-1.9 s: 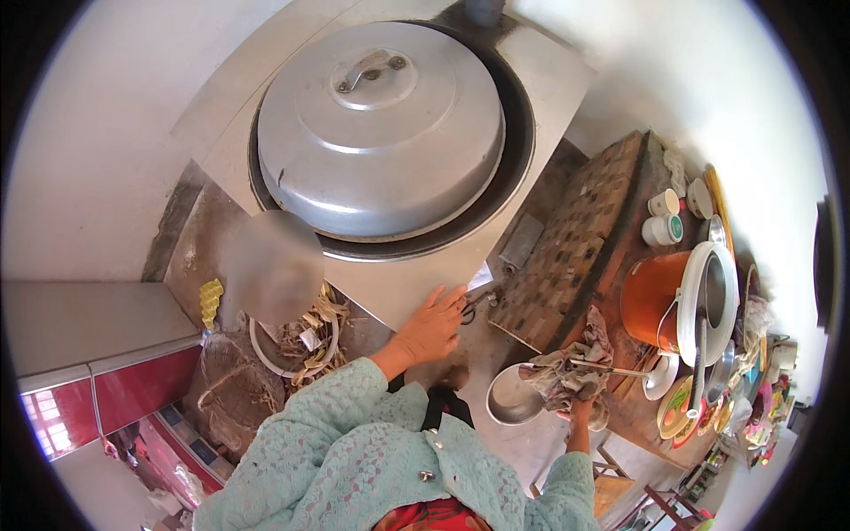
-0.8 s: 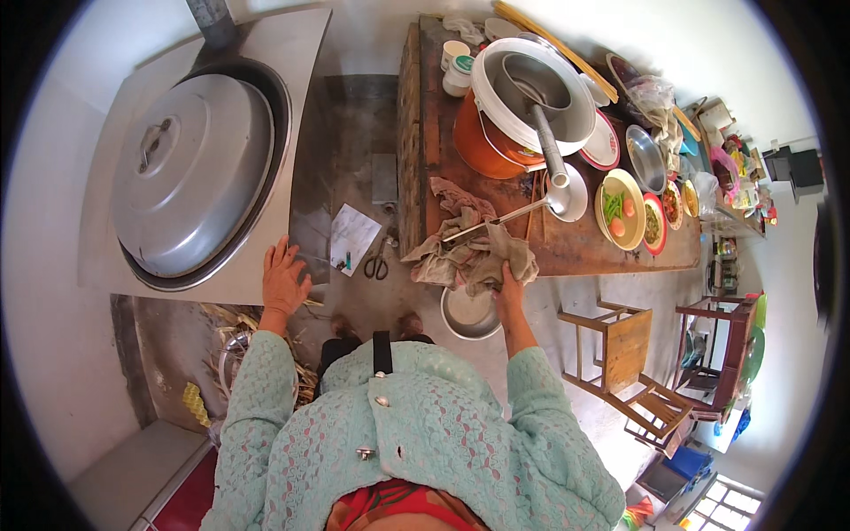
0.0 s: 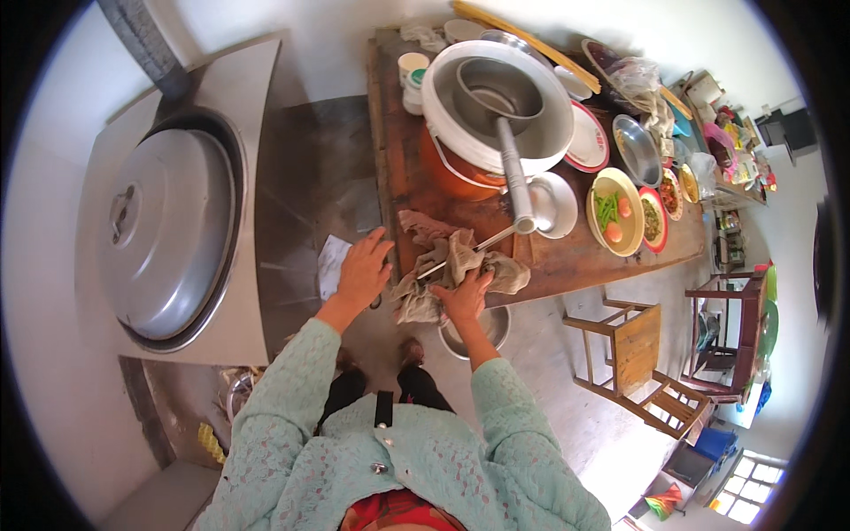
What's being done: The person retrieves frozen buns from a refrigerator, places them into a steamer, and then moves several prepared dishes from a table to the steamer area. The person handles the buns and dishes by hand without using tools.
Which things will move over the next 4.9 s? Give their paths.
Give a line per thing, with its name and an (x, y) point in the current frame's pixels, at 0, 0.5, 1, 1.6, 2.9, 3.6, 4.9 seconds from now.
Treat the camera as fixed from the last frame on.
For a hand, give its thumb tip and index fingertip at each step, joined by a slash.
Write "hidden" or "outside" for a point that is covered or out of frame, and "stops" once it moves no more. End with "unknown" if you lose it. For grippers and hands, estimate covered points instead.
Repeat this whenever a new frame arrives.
pink rag: (422, 226) (424, 223) (383, 238) (329, 296) (200, 331) (246, 253) (113, 317)
left hand: (386, 267)/(390, 245) (410, 229)/(407, 217) (386, 259)/(383, 250) (313, 319)/(328, 307) (234, 351)/(217, 336) (275, 278)/(265, 250) (123, 330)/(112, 317)
right hand: (434, 289)/(481, 260) (437, 285)/(475, 253) (447, 251)/(491, 225) (453, 291)/(466, 264) (372, 288)/(381, 276) (348, 311)/(351, 306) (304, 314)/(319, 303)

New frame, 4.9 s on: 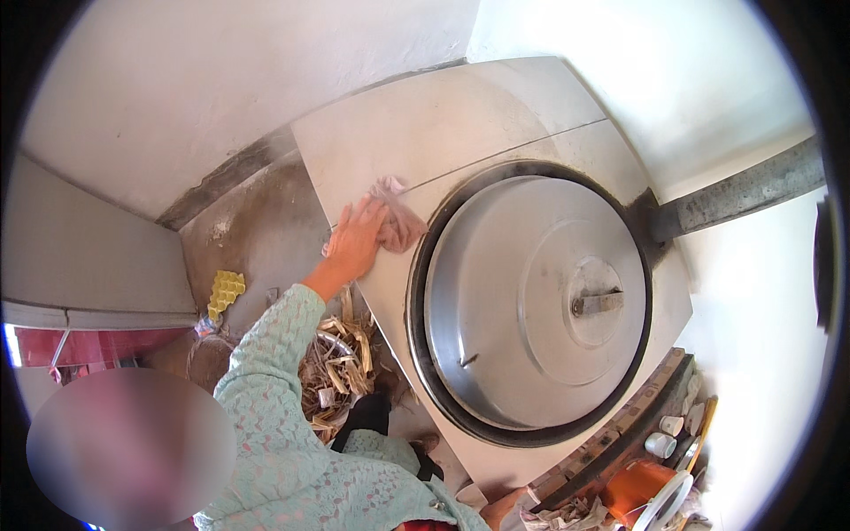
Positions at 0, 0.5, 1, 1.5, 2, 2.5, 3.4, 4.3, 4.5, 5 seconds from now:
pink rag: (393, 220) (470, 148) (324, 129) (395, 211) (360, 146) (460, 158) (406, 322) (347, 213) (381, 258) (420, 392)
left hand: (375, 237)/(384, 209) (460, 163)/(469, 143) (325, 136)/(318, 120) (389, 256)/(403, 230) (364, 150)/(359, 132) (444, 186)/(459, 177) (392, 355)/(409, 342) (346, 222)/(357, 212) (373, 255)/(385, 241) (410, 402)/(423, 391)
right hand: (526, 487)/(522, 474) (530, 472)/(528, 462) (528, 462)/(526, 455) (531, 473)/(531, 463) (527, 483)/(529, 472) (525, 491)/(528, 479) (520, 485)/(530, 470) (528, 516)/(525, 502) (510, 524)/(504, 514) (501, 526)/(497, 514)

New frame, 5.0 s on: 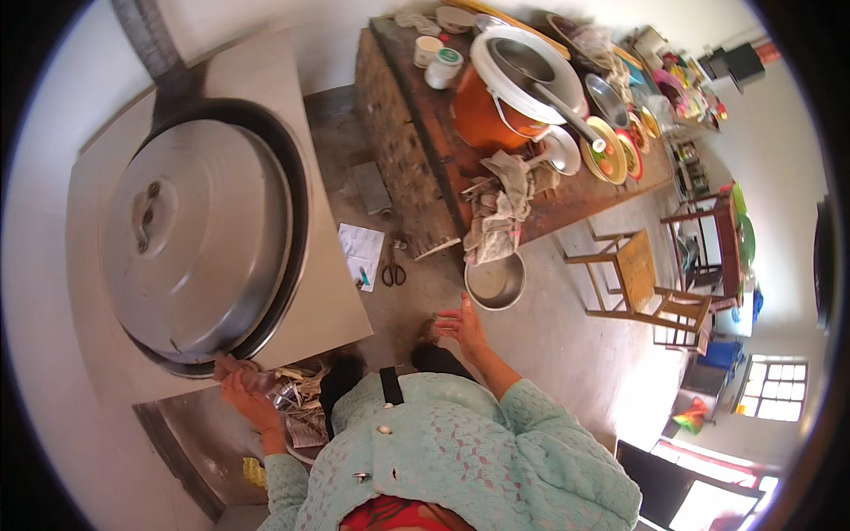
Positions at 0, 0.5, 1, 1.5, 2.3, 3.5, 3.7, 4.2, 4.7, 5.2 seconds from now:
pink rag: (239, 374) (317, 306) (292, 307) (368, 285) (621, 285) (649, 171) (641, 170) stops
left hand: (249, 384)/(239, 372) (318, 320)/(317, 305) (291, 315)/(288, 306) (367, 309)/(352, 296) (610, 306)/(611, 290) (573, 196)/(562, 182) (574, 199)/(561, 184) (573, 199)/(559, 187) (577, 207)/(559, 191) (571, 206)/(551, 197)
right hand: (467, 300)/(463, 294) (498, 308)/(490, 303) (518, 293)/(502, 290) (544, 344)/(527, 341) (629, 292)/(599, 275) (641, 176)/(646, 167) (630, 175)/(632, 165) stops

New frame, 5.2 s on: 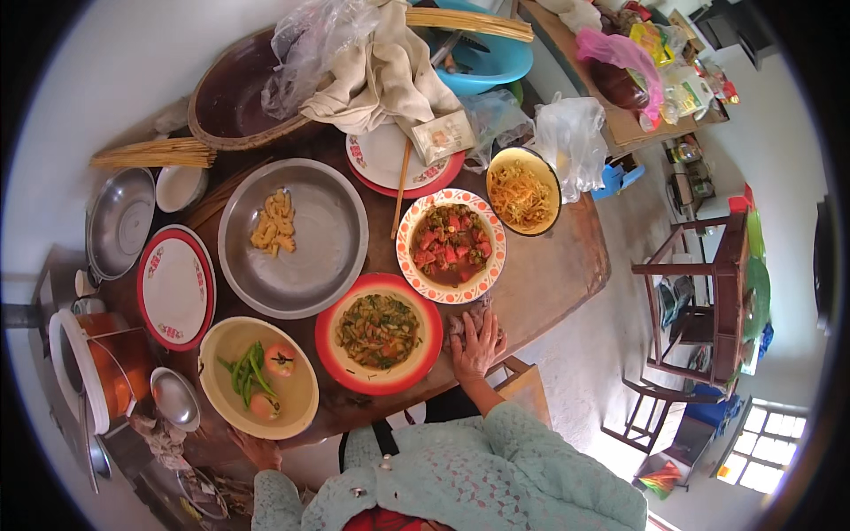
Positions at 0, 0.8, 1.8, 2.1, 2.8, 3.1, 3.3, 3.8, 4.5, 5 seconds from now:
pink rag: (470, 323) (578, 239) (563, 255) (563, 255) (563, 255) (563, 255) (561, 252) (555, 259) (521, 278) (529, 279)
orange-patterned bowl of tomato dish: (450, 246) (450, 246) (447, 243) (448, 243) (480, 297) (474, 307) (459, 315) (445, 343) (482, 365) (486, 370)
left hand: (269, 425)/(244, 411) (292, 439)/(278, 441) (331, 459)/(317, 460) (351, 459)/(344, 454) (437, 363)/(421, 337) (432, 338)/(431, 318) (406, 349)/(409, 327) (371, 364)/(387, 339) (426, 327)/(437, 329) (435, 343)/(435, 337)
right hand: (453, 332)/(467, 312) (569, 235)/(585, 226) (477, 278)/(473, 278) (479, 271)/(478, 266) (510, 324)/(505, 315) (529, 326)/(517, 316) (567, 277)/(573, 254) (556, 279)/(554, 268) (496, 295)/(486, 288) (478, 318)/(467, 305)

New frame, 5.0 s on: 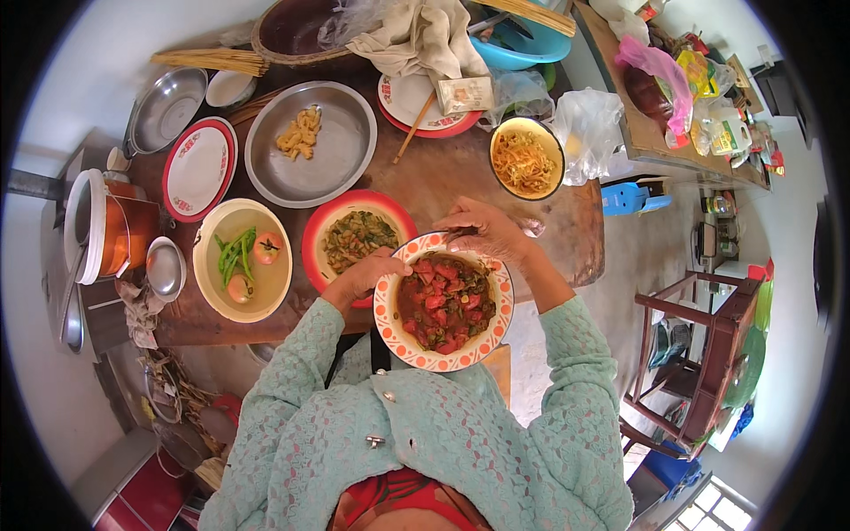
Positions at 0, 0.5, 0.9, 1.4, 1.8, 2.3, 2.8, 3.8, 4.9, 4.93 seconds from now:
pink rag: (505, 226) (490, 229) (499, 229) (502, 227) (505, 231) (509, 235) (493, 236) (456, 259) stops
orange-patterned bowl of tomato dish: (444, 301) (449, 308) (449, 307) (436, 284) (422, 269) (438, 261) (427, 255) (236, 233) (194, 362) (193, 366)
left hand: (408, 267)/(411, 266) (420, 274)/(425, 269) (409, 278)/(412, 267) (386, 267)/(395, 260) (372, 261)/(385, 256) (384, 278)/(402, 257) (373, 274)/(392, 264) (216, 296)/(217, 270) (198, 413)/(191, 390) (200, 416)/(193, 393)
right hand: (451, 250)/(443, 236) (428, 268)/(426, 259) (444, 257)/(448, 246) (462, 247)/(470, 237) (470, 256)/(480, 251) (491, 253)/(506, 255) (483, 239)/(491, 237) (500, 235)/(501, 221) (417, 272)/(414, 270) (419, 273)/(415, 270)

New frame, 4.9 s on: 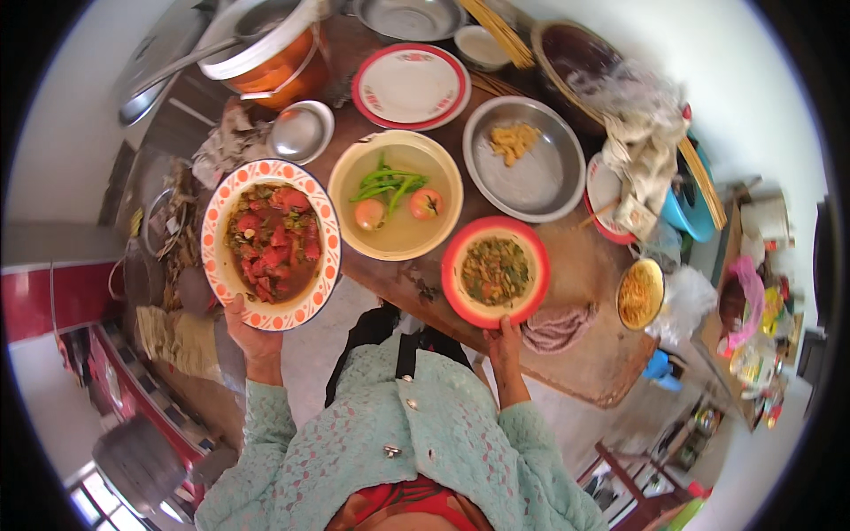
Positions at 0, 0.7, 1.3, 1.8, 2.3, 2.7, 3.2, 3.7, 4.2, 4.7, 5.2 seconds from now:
orange-patterned bowl of tomato dish: (271, 244) (222, 308) (169, 358) (190, 426) (188, 425) (154, 393) (117, 338) (102, 261) (96, 190) (105, 146) (118, 139)
red-rimmed bowl of green vegetables: (495, 272) (485, 304) (307, 272) (250, 269) (181, 256) (150, 236) (121, 188) (127, 145) (135, 97) (150, 55) (165, 40)
left hand: (239, 295)/(245, 266) (211, 357)/(208, 329) (177, 401)/(172, 383) (203, 461)/(198, 447) (200, 457)/(198, 445) (161, 425)/(161, 412) (114, 369)/(118, 356) (93, 293)/(100, 279) (82, 218)/(90, 208) (89, 168)/(99, 161) (102, 156)/(112, 151)
right hand: (510, 318)/(507, 313) (523, 339)/(521, 332) (399, 302)/(395, 287) (322, 269)/(320, 264) (213, 273)/(215, 264) (176, 249)/(178, 243) (151, 194)/(152, 191) (151, 157)/(156, 153) (164, 110)/(168, 108) (175, 67)/(181, 65) (185, 55)/(189, 54)

